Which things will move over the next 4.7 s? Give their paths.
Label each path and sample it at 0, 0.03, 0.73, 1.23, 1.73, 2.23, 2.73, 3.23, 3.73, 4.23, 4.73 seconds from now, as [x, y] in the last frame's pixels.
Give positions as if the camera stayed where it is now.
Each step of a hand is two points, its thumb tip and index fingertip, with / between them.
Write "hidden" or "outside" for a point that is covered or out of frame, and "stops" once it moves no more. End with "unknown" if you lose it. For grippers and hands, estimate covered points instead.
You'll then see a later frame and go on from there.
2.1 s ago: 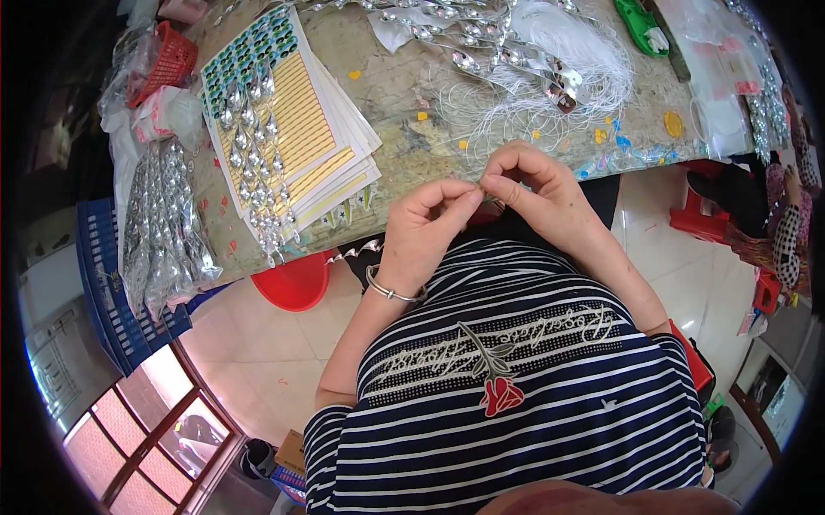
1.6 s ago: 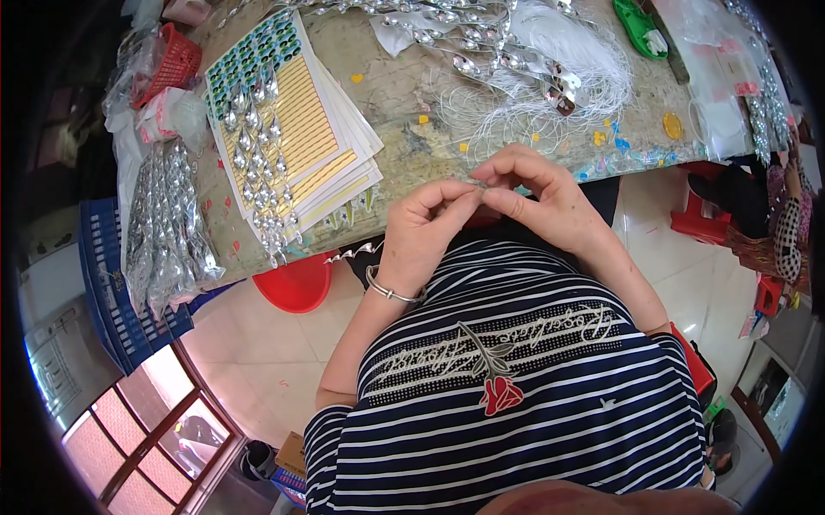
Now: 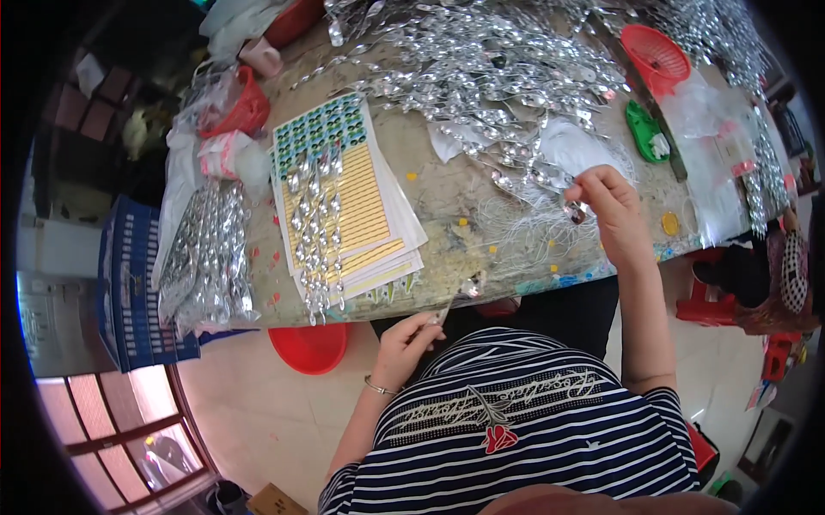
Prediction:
twisted silver foil strip: [446, 310] [442, 308] [374, 238] [308, 200] [318, 213] hidden hidden hidden hidden hidden hidden
twisted silver foil strip: hidden hidden hidden hidden [500, 140] [668, 124] [471, 242] [417, 250] [436, 272] [437, 273] [465, 258]
thin white string: hidden hidden hidden hidden hidden hidden hidden hidden hidden [500, 220] [534, 232]
left hand: [438, 328]/[444, 317] [430, 327]/[435, 316] [375, 265]/[370, 248] [310, 226]/[304, 211] [375, 249]/[371, 228] [469, 261]/[471, 237] [405, 210]/[411, 171] [414, 264]/[421, 246] [434, 288]/[444, 275] [437, 288]/[447, 276] [479, 273]/[479, 253]
right hand: [590, 176]/[580, 185] [585, 174]/[575, 184] [503, 166]/[492, 167] [559, 181]/[549, 176] [544, 179]/[527, 158] [728, 161]/[708, 148] [563, 279]/[543, 267] [551, 250]/[544, 245] [482, 229]/[486, 221] [510, 219]/[516, 221] [549, 225]/[547, 229]

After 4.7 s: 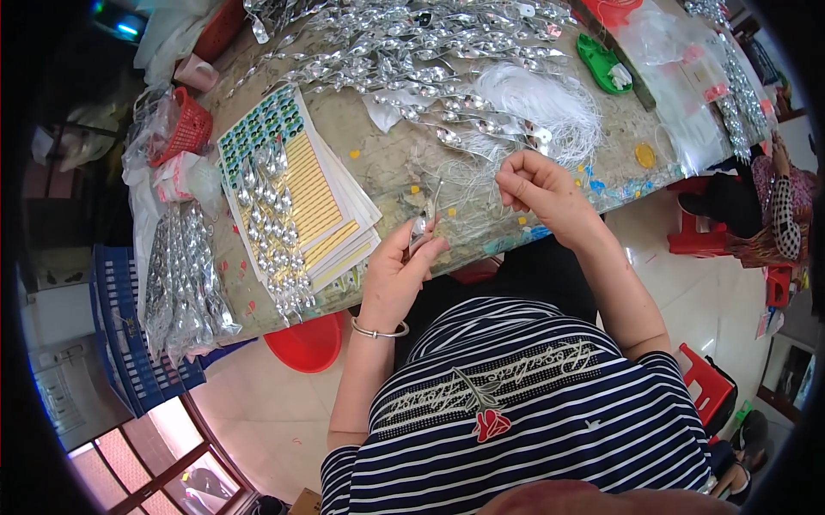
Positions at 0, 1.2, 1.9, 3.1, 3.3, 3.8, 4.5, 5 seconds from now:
twisted silver foil strip: [419, 229] [363, 200] [420, 209] [463, 218] [464, 216] [439, 210] [444, 211] [461, 223]
thin white string: [487, 188] [470, 182] [449, 212] [463, 197] [464, 195] [453, 202] [456, 206] [474, 199]
left hand: [436, 243]/[434, 222] [399, 196]/[397, 192] [446, 216]/[442, 211] [458, 226]/[478, 223] [456, 232]/[469, 219] [442, 225]/[443, 191] [449, 233]/[450, 199] [460, 247]/[463, 204]
right hand: [501, 177]/[502, 182] [544, 184]/[539, 179] [467, 240]/[454, 207] [486, 197]/[478, 198] [491, 199]/[482, 200] [485, 217]/[481, 223] [482, 218]/[480, 224] [480, 218]/[481, 211]

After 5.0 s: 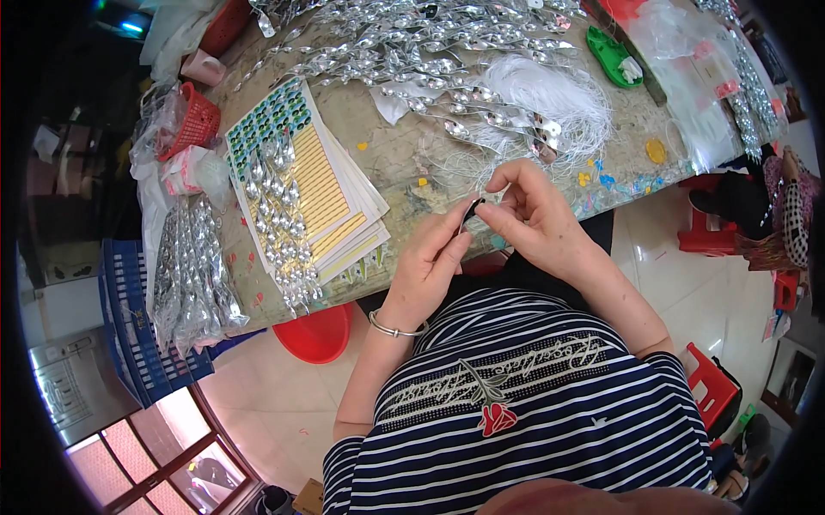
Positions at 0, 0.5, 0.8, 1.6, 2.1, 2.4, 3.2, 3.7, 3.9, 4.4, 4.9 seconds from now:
twisted silver foil strip: [468, 216] [467, 239] [444, 270] [411, 276] hidden hidden hidden [377, 314] [377, 310] [379, 308] [373, 310]
thin white string: [481, 192] [468, 221] [470, 240] [459, 243] [474, 219] [469, 216] [475, 215] [476, 224] stops
left hand: [467, 241]/[470, 198] [465, 262]/[469, 227] [463, 270]/[471, 241] [415, 260]/[418, 258] [446, 236]/[451, 231] [453, 233]/[461, 229] [467, 229]/[474, 224] [465, 235]/[474, 232] [467, 237]/[475, 233] [474, 241]/[481, 238] [471, 243]/[478, 238]
right hand: [487, 211]/[488, 205] [482, 224]/[480, 218] [478, 218]/[474, 220] [513, 226]/[510, 222] [500, 215]/[501, 211] [489, 208]/[488, 203] [494, 205]/[488, 200] [488, 220]/[476, 216] stops

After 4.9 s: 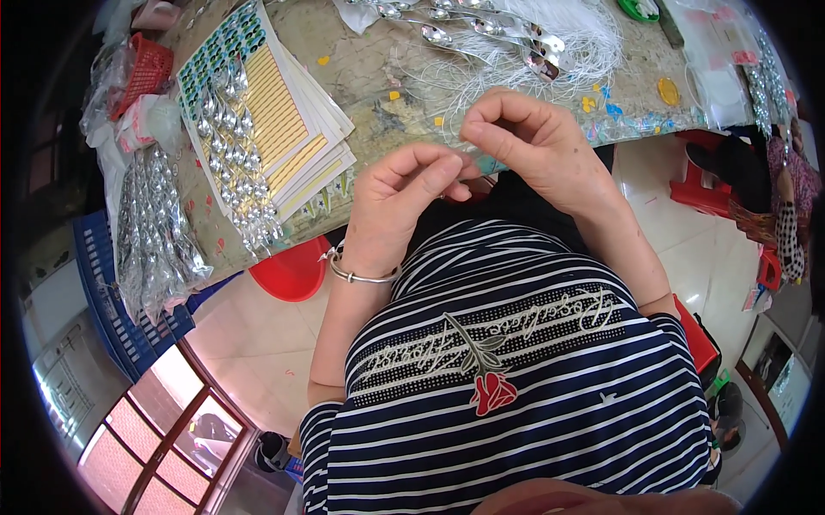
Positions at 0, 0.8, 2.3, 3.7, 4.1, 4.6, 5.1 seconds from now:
thin white string: [463, 145] [462, 150] [446, 150] [448, 152] [441, 154] [448, 153] [460, 156]
left hand: [454, 166]/[464, 160] [452, 162]/[456, 154] [442, 163]/[449, 160] [443, 163]/[449, 157] [435, 164]/[442, 162] [442, 163]/[448, 159] [447, 166]/[449, 167]
right hand: [473, 135]/[467, 139] [484, 148]/[464, 139] [463, 179]/[459, 167] [464, 183]/[460, 168] [460, 185]/[450, 169] [463, 183]/[460, 171] [476, 153]/[479, 148]

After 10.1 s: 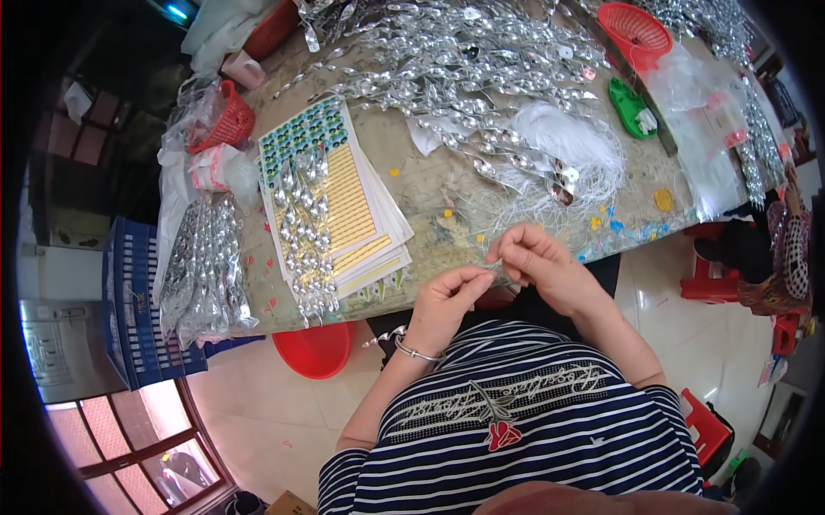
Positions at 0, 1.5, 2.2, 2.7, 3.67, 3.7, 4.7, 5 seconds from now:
twisted silver foil strip: [393, 333] [504, 299] [394, 341] [397, 337] [405, 342] stops
thin white string: [494, 267] [508, 271] stops
left hand: [486, 280]/[492, 275] [498, 307]/[503, 279] [494, 279]/[499, 276] stops
right hand: [505, 249]/[503, 254] [520, 255]/[515, 264] [516, 248]/[507, 246] [519, 247]/[510, 250] [519, 272]/[504, 263] [516, 277]/[503, 264] [525, 256]/[521, 259] [528, 253]/[524, 259]

